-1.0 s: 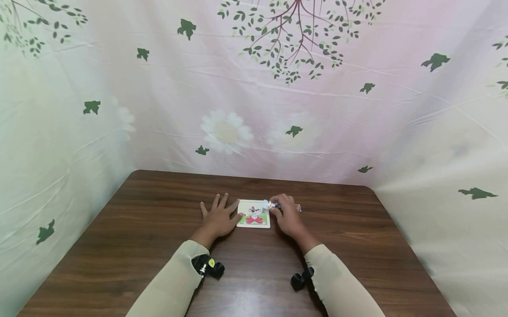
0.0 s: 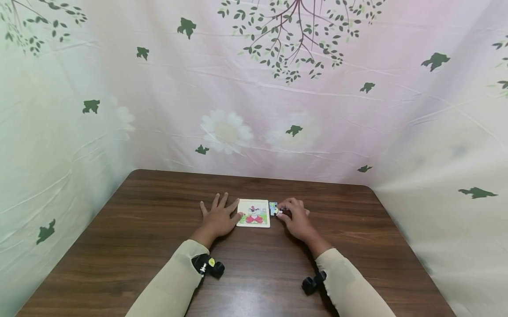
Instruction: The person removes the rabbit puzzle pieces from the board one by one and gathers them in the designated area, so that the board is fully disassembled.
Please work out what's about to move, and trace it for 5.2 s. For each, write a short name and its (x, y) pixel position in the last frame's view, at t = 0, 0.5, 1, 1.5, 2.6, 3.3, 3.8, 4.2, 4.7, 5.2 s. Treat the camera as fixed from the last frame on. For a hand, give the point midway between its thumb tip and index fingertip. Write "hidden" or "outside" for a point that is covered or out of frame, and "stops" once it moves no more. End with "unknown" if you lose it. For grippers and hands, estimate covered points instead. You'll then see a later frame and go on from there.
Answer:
right hand: (280, 214) (280, 217) (280, 218) (278, 215) (259, 210) stops

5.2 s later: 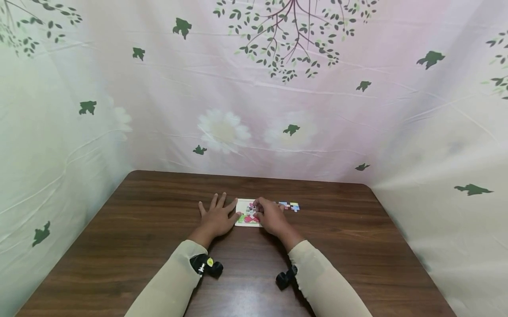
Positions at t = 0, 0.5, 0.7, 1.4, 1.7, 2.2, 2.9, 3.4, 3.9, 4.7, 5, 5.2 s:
pink and white rabbit face puzzle piece: (252, 209) (252, 208) (253, 208) (258, 207) (263, 208) (274, 209) (283, 212) stops
right hand: (256, 212) (257, 211) (257, 211) (262, 209) (268, 210) (280, 212) (290, 214) stops

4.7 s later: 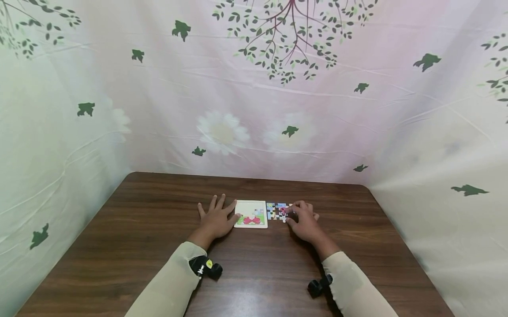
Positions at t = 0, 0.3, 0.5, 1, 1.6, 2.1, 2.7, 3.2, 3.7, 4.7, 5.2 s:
pale blue and lilac puzzle piece: (260, 212) (260, 212) (260, 212) (260, 212) (260, 212) (260, 212) (260, 213) (260, 213) (260, 212) (270, 209) (281, 210)
right hand: (290, 218) (290, 219) (290, 218) (288, 214) (272, 213) (264, 213) (264, 215) (264, 214) (264, 214) (276, 210) (287, 212)

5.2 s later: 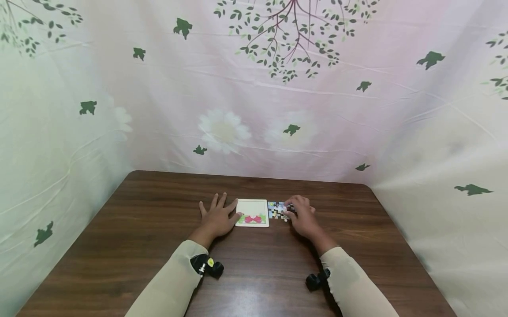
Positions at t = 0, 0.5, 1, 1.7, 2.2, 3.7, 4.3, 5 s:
pale blue and lilac puzzle piece: (282, 209) (292, 212) (295, 213) stops
right hand: (288, 211) (298, 214) (302, 215) (304, 217) (304, 218) (300, 212) (278, 211) (258, 212)

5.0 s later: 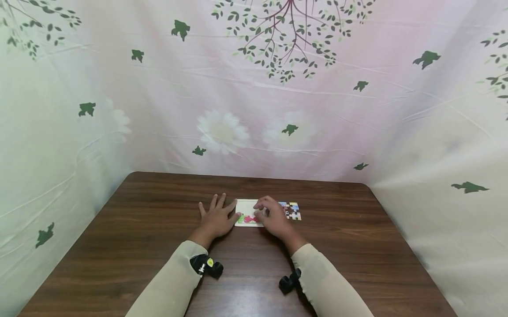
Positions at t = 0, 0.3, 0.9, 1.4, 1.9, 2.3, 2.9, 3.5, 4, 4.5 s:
right hand: (258, 213) (252, 216) (247, 222) stops

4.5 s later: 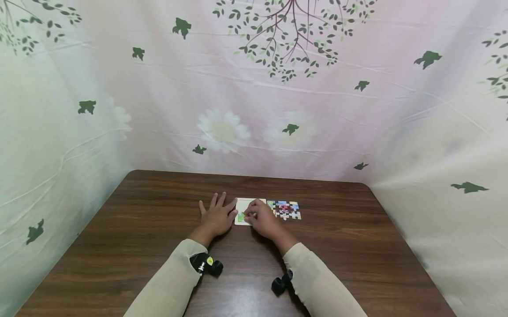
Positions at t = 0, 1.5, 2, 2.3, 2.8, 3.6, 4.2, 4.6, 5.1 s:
green corner puzzle piece: (241, 217) (241, 217) (244, 215) (252, 216) (264, 217) (272, 220) (272, 223) stops
right hand: (247, 219) (247, 219) (251, 217) (258, 218) (270, 219) (278, 223) (278, 226) stops

